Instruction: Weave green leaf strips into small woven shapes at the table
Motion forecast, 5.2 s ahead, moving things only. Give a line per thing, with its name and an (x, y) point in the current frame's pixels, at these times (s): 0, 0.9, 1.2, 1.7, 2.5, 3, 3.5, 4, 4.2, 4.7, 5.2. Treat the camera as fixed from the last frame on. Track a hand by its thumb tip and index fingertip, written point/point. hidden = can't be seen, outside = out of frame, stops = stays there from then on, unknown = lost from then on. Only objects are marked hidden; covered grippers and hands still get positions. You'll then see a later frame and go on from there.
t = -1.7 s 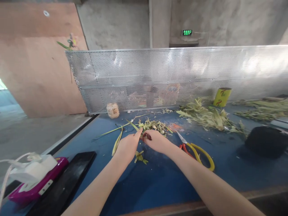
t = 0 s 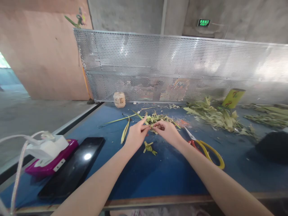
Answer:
left hand: (149, 128)/(147, 116) (150, 132)/(149, 115) (147, 129)/(146, 113) (147, 129)/(145, 111) (147, 130)/(137, 106) (148, 130)/(144, 109) (149, 133)/(156, 114) (151, 134)/(163, 118) (150, 133)/(159, 116) (149, 133)/(156, 114) (150, 129)/(155, 112)
right hand: (154, 128)/(153, 128) (157, 132)/(157, 134) (157, 132)/(157, 134) (155, 133)/(155, 135) (153, 132)/(152, 128) (154, 132)/(152, 133) (155, 133)/(153, 132) (155, 131)/(154, 130) (155, 133)/(154, 131) (154, 131)/(153, 131) (155, 129)/(151, 131)

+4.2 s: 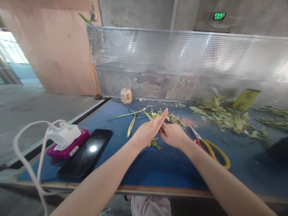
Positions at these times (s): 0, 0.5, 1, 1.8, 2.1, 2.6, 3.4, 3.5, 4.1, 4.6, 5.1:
left hand: (155, 129)/(166, 112) (155, 128)/(163, 110) (156, 125)/(162, 108) (155, 125)/(161, 107) (156, 125)/(160, 106) (156, 125)/(156, 105) (156, 126)/(157, 105) (157, 126)/(158, 106) (157, 126)/(155, 104) (158, 127)/(151, 106) (158, 123)/(150, 102)
right hand: (160, 129)/(159, 127) (160, 127)/(158, 126) (160, 124)/(156, 126) (159, 127)/(159, 128) (160, 129)/(160, 127) (160, 127)/(160, 126) (160, 126)/(161, 131) (159, 126)/(162, 131) (161, 125)/(161, 131) (160, 126)/(159, 127) (161, 118)/(164, 124)

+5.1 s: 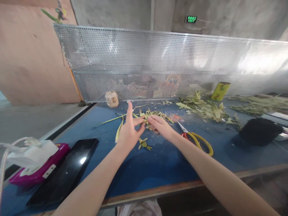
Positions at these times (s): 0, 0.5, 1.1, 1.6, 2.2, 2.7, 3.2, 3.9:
left hand: (144, 124)/(134, 104) (146, 124)/(143, 105) (145, 125)/(144, 109) (145, 125)/(138, 105) (144, 124)/(140, 108) (145, 121)/(137, 110) (144, 120)/(132, 106) (142, 136)/(144, 116)
right hand: (147, 118)/(151, 125) (147, 121)/(150, 127) (145, 122)/(146, 127) (146, 124)/(143, 126) (145, 124)/(145, 128) (143, 126)/(146, 127) (145, 122)/(148, 124) (147, 124)/(149, 126)

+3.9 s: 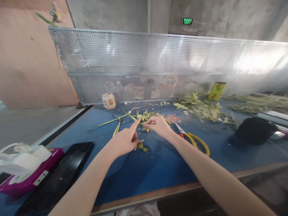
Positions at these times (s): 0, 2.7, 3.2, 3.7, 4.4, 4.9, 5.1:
small woven leaf figure: (141, 146) (136, 126) (137, 126) (138, 127) (140, 129) stops
short green leaf piece: (144, 125) hidden hidden hidden (177, 142) (225, 168) (226, 164)
left hand: (139, 139)/(140, 118) (138, 126)/(133, 111) (139, 127)/(134, 112) unknown

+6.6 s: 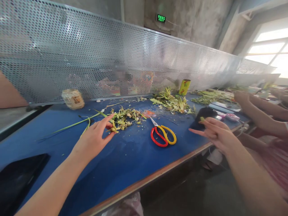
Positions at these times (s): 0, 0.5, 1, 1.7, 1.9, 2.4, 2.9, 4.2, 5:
small woven leaf figure: (114, 129) (115, 129) (115, 129) (115, 130) (117, 130) (116, 130) (116, 130) (112, 128) (89, 126)
short green leaf piece: (202, 120) (179, 130) (182, 110) (138, 114) (147, 119) (153, 137) (156, 143) (124, 121) (69, 161)
left hand: (114, 131)/(113, 114) (115, 131)/(115, 116) (114, 131)/(115, 115) (114, 132)/(114, 114) (115, 133)/(116, 115) (115, 133)/(117, 115) (114, 133)/(116, 115) (111, 131)/(111, 114) (88, 123)/(72, 119)
right hand: (203, 120)/(205, 125) (180, 131)/(185, 130) (183, 106)/(187, 108) (140, 117)/(145, 116) (147, 122)/(152, 121) (154, 138)/(159, 138) (159, 144)/(164, 145) (124, 125)/(128, 125) (75, 160)/(75, 161)

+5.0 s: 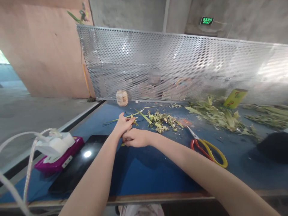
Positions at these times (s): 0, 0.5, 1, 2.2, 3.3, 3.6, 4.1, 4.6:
small woven leaf figure: (134, 121) (133, 118) (154, 125) (164, 135) (161, 130) (159, 134) (161, 139) (164, 134)
short green leaf piece: (123, 145) (149, 124) (184, 118) (168, 132) (164, 130) (163, 128) (161, 134) (165, 130)
left hand: (134, 118)/(123, 112) (136, 116)/(124, 110) (154, 127)/(149, 107) (168, 140)/(161, 111) (165, 130)/(154, 107) (162, 125)/(149, 107) (166, 130)/(154, 112) (163, 130)/(155, 110)
right hand: (126, 145)/(127, 146) (151, 125)/(151, 127) (185, 118)/(182, 124) (167, 136)/(169, 136) (165, 131)/(165, 134) (163, 129)/(163, 130) (160, 138)/(161, 137) (162, 138)/(161, 132)

